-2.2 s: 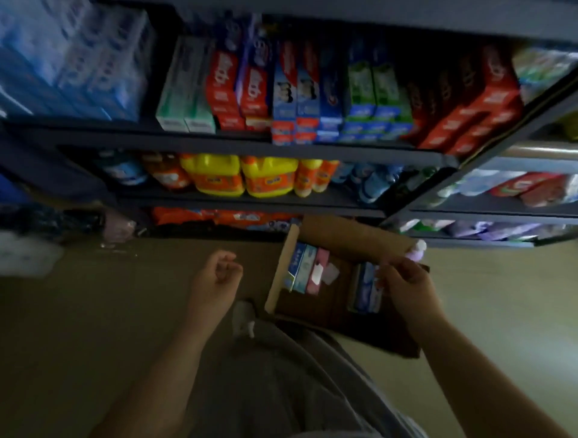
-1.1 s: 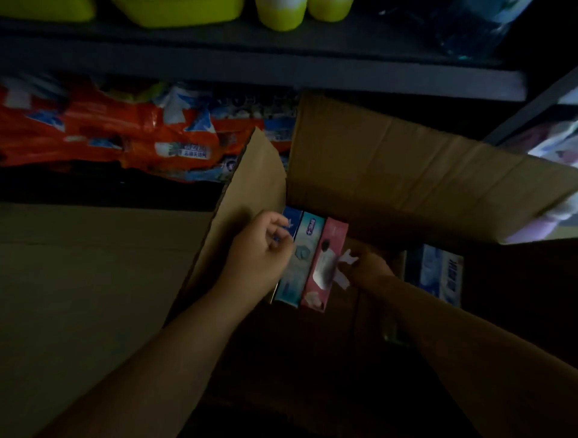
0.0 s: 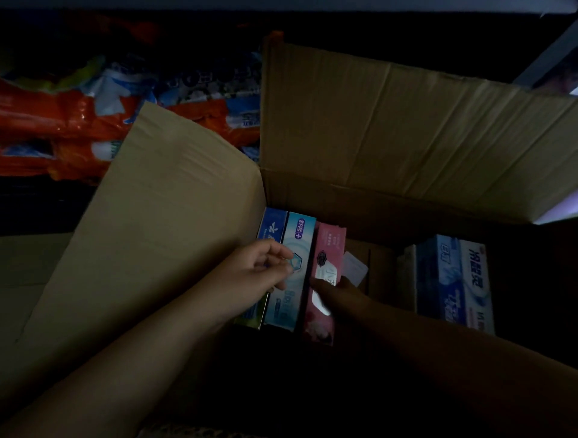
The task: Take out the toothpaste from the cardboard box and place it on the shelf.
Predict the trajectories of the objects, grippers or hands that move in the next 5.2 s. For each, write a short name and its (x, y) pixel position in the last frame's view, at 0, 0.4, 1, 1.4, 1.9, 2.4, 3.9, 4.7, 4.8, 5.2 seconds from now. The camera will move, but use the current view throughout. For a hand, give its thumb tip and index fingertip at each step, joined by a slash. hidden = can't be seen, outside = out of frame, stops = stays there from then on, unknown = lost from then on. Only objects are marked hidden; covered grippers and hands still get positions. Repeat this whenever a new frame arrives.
pink toothpaste box: (325, 282) (319, 281) (317, 279) (309, 273) (299, 270) (301, 264) hidden hidden hidden hidden
pink toothpaste box: hidden hidden hidden (296, 236) (283, 233) (286, 234) hidden hidden hidden hidden
left hand: (291, 267)/(297, 260) (292, 271)/(297, 265) (292, 271)/(297, 265) (320, 274)/(316, 255) (298, 281)/(303, 259) (302, 282)/(304, 252) unknown
right hand: (305, 277)/(309, 275) (303, 283)/(300, 284) (304, 281)/(309, 282) (305, 278)/(291, 270) (336, 269)/(344, 273) (304, 302)/(303, 292) unknown

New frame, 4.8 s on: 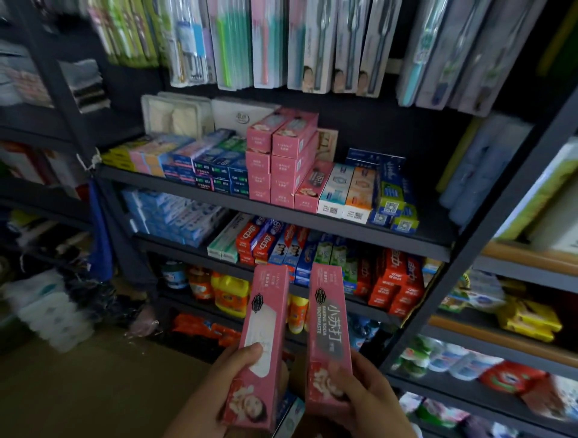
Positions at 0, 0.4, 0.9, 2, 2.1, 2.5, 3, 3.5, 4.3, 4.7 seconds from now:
pink toothpaste box: (260, 345) (249, 319) (236, 277) (238, 257) (238, 260) (239, 264) (263, 265) (345, 194) (336, 161) (331, 169)
pink toothpaste box: hidden hidden hidden hidden hidden hidden hidden (229, 236) (213, 239) (236, 225)
pink toothpaste box: (328, 338) (303, 299) (253, 234) (294, 159) (294, 158) (293, 156) (222, 131) stops
left hand: (266, 376)/(267, 368) (247, 329)/(255, 327) (216, 268)/(230, 266) (217, 246)/(228, 246) (224, 246)/(223, 251) (222, 246)/(232, 252) (227, 230)/(249, 245) (221, 234)/(229, 235) (208, 240)/(213, 239) (229, 227)/(238, 223)
right hand: (317, 388)/(314, 354) (303, 334)/(312, 307) (258, 285)/(275, 270) (314, 193)/(318, 192) (315, 196)/(316, 194) (320, 192)/(318, 190) (222, 269)/(233, 267) (303, 203)/(299, 206) (321, 158)/(316, 171) (249, 232)/(260, 235)

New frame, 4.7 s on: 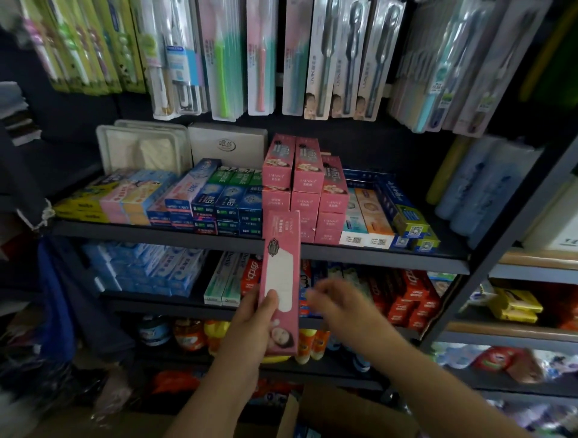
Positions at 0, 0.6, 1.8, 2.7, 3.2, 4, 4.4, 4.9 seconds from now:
pink toothpaste box: (281, 282) (365, 168) hidden hidden hidden hidden hidden hidden
left hand: (276, 287)/(279, 278) (280, 293)/(287, 284) (292, 413)/(301, 412) outside outside outside outside outside
right hand: (304, 290)/(308, 289) (363, 200)/(354, 210) (379, 407)/(376, 402) outside outside outside outside outside

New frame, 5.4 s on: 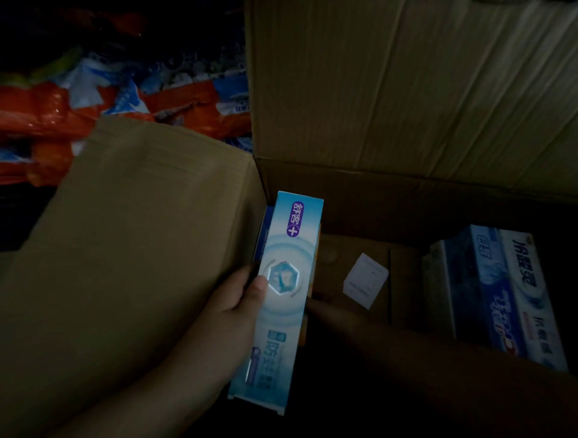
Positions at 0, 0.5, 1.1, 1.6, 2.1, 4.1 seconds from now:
orange toothpaste box: (309, 294) (376, 293) hidden hidden hidden hidden
left hand: (263, 272)/(277, 262) (282, 273)/(292, 267) (343, 156)/(280, 132) unknown
right hand: (286, 296)/(286, 291) (371, 315)/(353, 301) unknown

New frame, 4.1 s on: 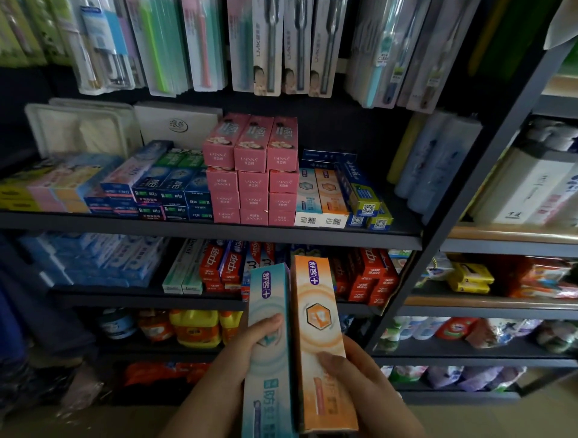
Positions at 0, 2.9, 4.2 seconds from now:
teal toothpaste box: (269, 352) hidden (334, 202)
orange toothpaste box: (322, 343) (334, 184) (334, 184)

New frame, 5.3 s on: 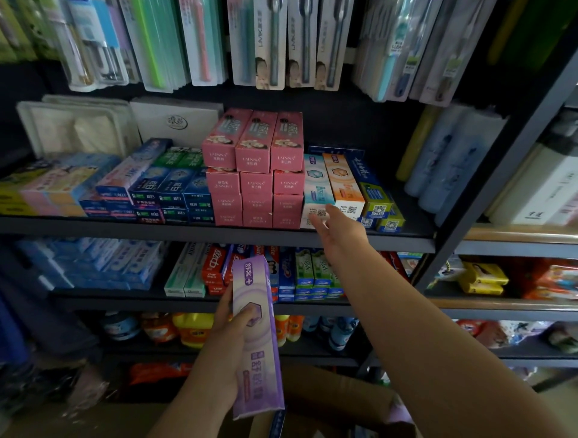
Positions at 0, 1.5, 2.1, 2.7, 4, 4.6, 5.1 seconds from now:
teal toothpaste box: (317, 185) (316, 207) (316, 207) (316, 207) hidden hidden hidden
purple toothpaste box: (256, 336) (361, 200) (319, 164) (320, 179) hidden hidden hidden
dark blue and green toothpaste box: hidden hidden hidden outside outside outside (272, 427)
left hand: (258, 305)/(248, 279) (277, 294)/(283, 288) (251, 313)/(258, 305) (247, 351)/(254, 350) (272, 428)/(277, 420) (268, 435)/(272, 430) (270, 434)/(271, 425)
right hand: (322, 208)/(326, 212) (360, 239)/(351, 253) (319, 165)/(330, 173) (374, 309)/(375, 301) outside outside outside

